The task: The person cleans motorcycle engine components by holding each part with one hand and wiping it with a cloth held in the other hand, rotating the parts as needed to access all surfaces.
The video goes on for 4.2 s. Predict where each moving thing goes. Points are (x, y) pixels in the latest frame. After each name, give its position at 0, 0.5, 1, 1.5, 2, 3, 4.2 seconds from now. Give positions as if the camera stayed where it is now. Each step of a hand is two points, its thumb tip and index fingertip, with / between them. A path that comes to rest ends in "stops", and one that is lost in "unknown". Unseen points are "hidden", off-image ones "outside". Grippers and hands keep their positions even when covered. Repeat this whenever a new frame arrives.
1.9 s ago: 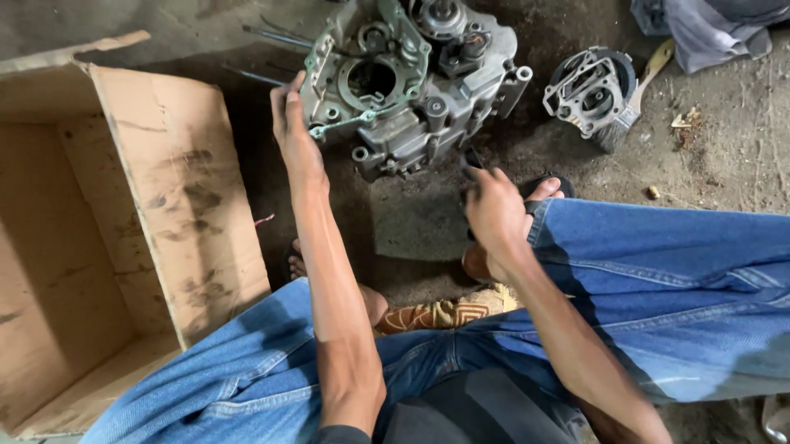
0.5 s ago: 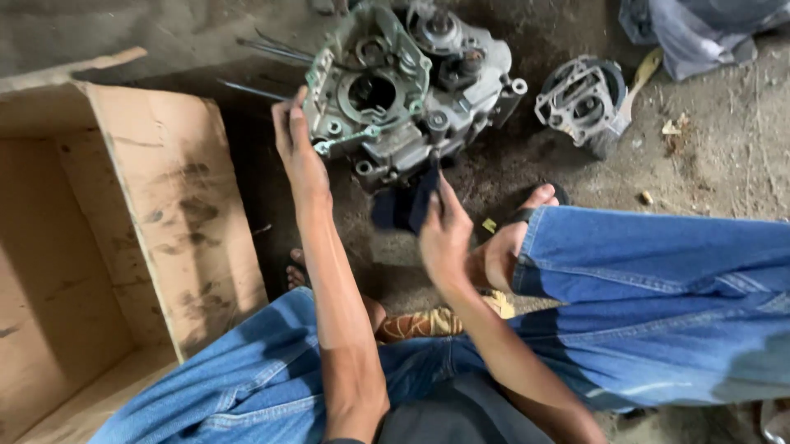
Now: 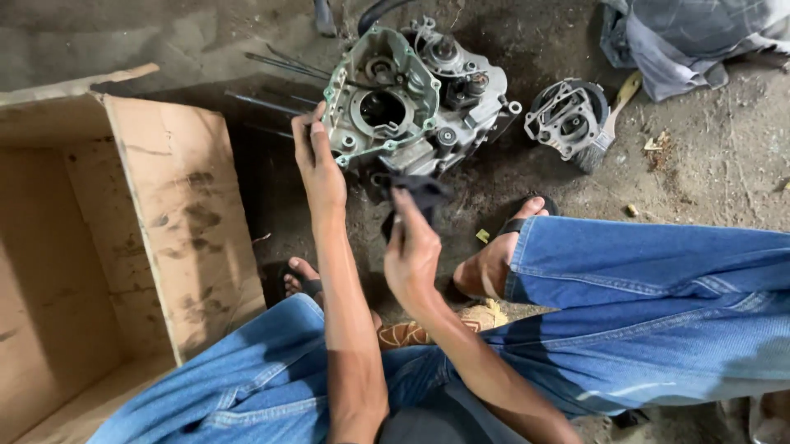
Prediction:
silver engine crankcase with studs and hose: (413, 105) (418, 105) (418, 120) (419, 113) (423, 139) (435, 221) (412, 157)
dark navy cloth: (417, 200) (423, 197) (535, 131) (447, 40) (504, 93) (523, 186) (493, 86)
left hand: (317, 123)/(326, 110) (335, 126)/(332, 111) (335, 118)/(319, 123) (356, 112)/(330, 116) (367, 157)/(341, 132) (368, 226)/(328, 234) (331, 178)/(306, 186)
right hand: (413, 222)/(407, 186) (383, 201)/(371, 162) (580, 77)/(586, 68) (435, 27)/(429, 34) (481, 38)/(484, 36) (538, 153)/(517, 157) (493, 69)/(479, 81)

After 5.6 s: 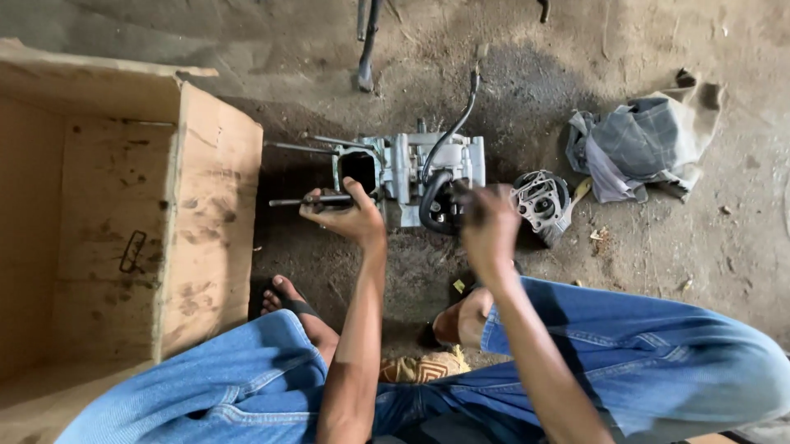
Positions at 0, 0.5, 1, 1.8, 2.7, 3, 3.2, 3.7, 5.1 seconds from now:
silver engine crankcase with studs and hose: (413, 175) (419, 175) (418, 174) (426, 174) (425, 173) (427, 172) (425, 172) (435, 172) (427, 171)
dark navy cloth: (467, 212) (487, 222) (465, 241) (461, 262) (475, 236) (471, 251) (487, 223) (475, 241) (506, 232)
right hand: (473, 200)/(472, 185) (492, 204)/(491, 194) (477, 214)/(488, 209) (476, 244)/(485, 244) (473, 214)/(486, 211) (490, 238)/(495, 232) (487, 209)/(491, 202) (481, 216)/(485, 209) (528, 216)/(531, 205)

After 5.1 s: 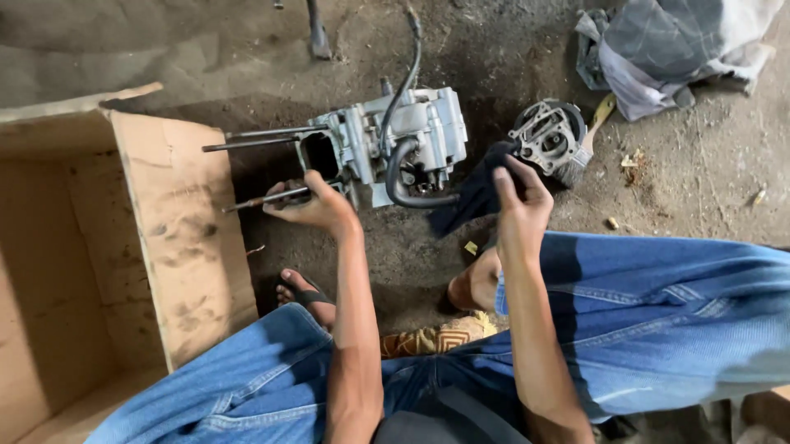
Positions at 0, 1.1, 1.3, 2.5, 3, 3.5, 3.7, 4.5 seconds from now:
dark navy cloth: (475, 195) (419, 171) (418, 172) (441, 156) (521, 213) (783, 172) outside (595, 138)
left hand: (305, 174)/(276, 181) (302, 176)/(272, 186) (302, 175)/(277, 185) (373, 212)/(297, 210) (356, 216)/(305, 218) (328, 231)/(329, 226) (330, 229)/(331, 226) (352, 209)/(347, 207)
right hand: (496, 172)/(500, 159) (410, 175)/(408, 163) (420, 181)/(414, 170) (439, 185)/(432, 169) (594, 160)/(587, 153) unknown

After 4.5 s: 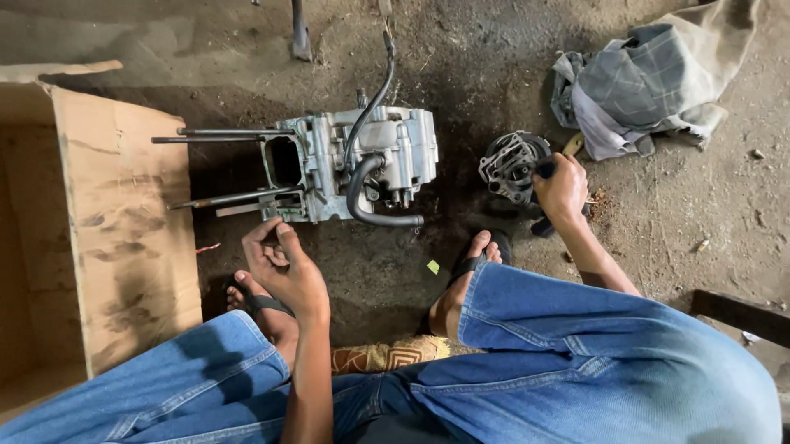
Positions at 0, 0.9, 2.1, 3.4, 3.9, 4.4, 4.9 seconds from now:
dark navy cloth: (543, 179) (572, 181) (391, 265) (328, 343) (325, 331) (329, 314) (334, 327)
metal cylinder head gasket: (512, 165) (501, 147) (253, 354) (262, 354) (272, 344) (288, 344) (264, 351)
left hand: (284, 227)/(280, 225) (343, 275)/(337, 225) (178, 323)/(242, 269) (212, 335)/(324, 258) (219, 326)/(335, 251) (239, 308)/(333, 254) (223, 322)/(331, 258)
right hand: (536, 179)/(547, 163) (540, 157)/(548, 129) (395, 265)/(398, 236) (337, 373)/(298, 366) (342, 359)/(298, 357) (337, 337)/(296, 334) (348, 357)/(303, 348)

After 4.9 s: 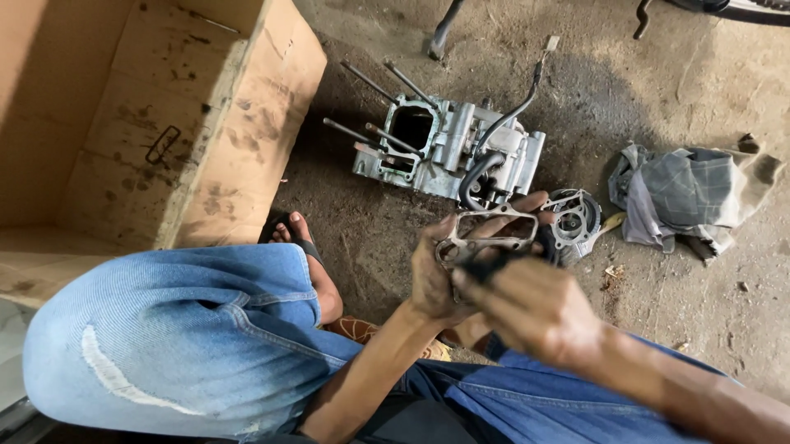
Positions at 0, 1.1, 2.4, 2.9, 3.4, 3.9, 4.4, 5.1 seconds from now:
dark navy cloth: (494, 263) (522, 247) (549, 271) (559, 269) (563, 256) (559, 268) (587, 252) (562, 256)
metal cylinder head gasket: (484, 247) (484, 256) (483, 243) (467, 240) (482, 251) (480, 255) (489, 255) (480, 257)
left hand: (438, 213)/(540, 202) (441, 214)/(534, 202) (489, 271)/(515, 212) (469, 231)/(502, 193) (504, 269)/(519, 222) (497, 270)/(516, 225) (506, 268)/(518, 224) (500, 271)/(516, 226)
right hand: (483, 296)/(463, 270) (512, 271)/(496, 251) (549, 227)/(537, 225) (557, 237)/(563, 219) (542, 251)/(557, 234) (536, 261)/(552, 248) (578, 230)/(597, 209) (542, 256)/(561, 233)

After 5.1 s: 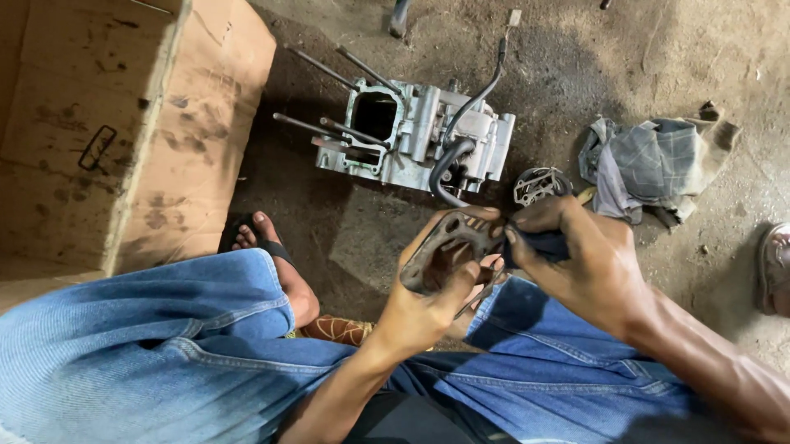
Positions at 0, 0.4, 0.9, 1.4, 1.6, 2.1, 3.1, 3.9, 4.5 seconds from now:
dark navy cloth: (538, 247) (540, 246) (538, 253) (536, 245) (535, 249) (543, 255) (540, 237) (543, 249) (545, 209)
metal cylinder head gasket: (453, 255) (450, 254) (451, 253) (447, 253) (446, 257) (456, 262) (432, 244) (439, 247) (450, 249)
left hand: (475, 269)/(490, 220) (474, 265)/(485, 218) (474, 264)/(485, 218) (472, 264)/(484, 220) (474, 264)/(488, 218) (482, 275)/(499, 218) (448, 247)/(457, 191) (460, 253)/(465, 200) (467, 263)/(472, 200)
right hand: (518, 247)/(536, 222) (514, 246)/(534, 226) (514, 248)/(537, 228) (514, 245)/(525, 216) (514, 237)/(517, 213) (517, 245)/(520, 231) (550, 221)/(557, 205) (530, 245)/(536, 221) (558, 194)/(572, 175)

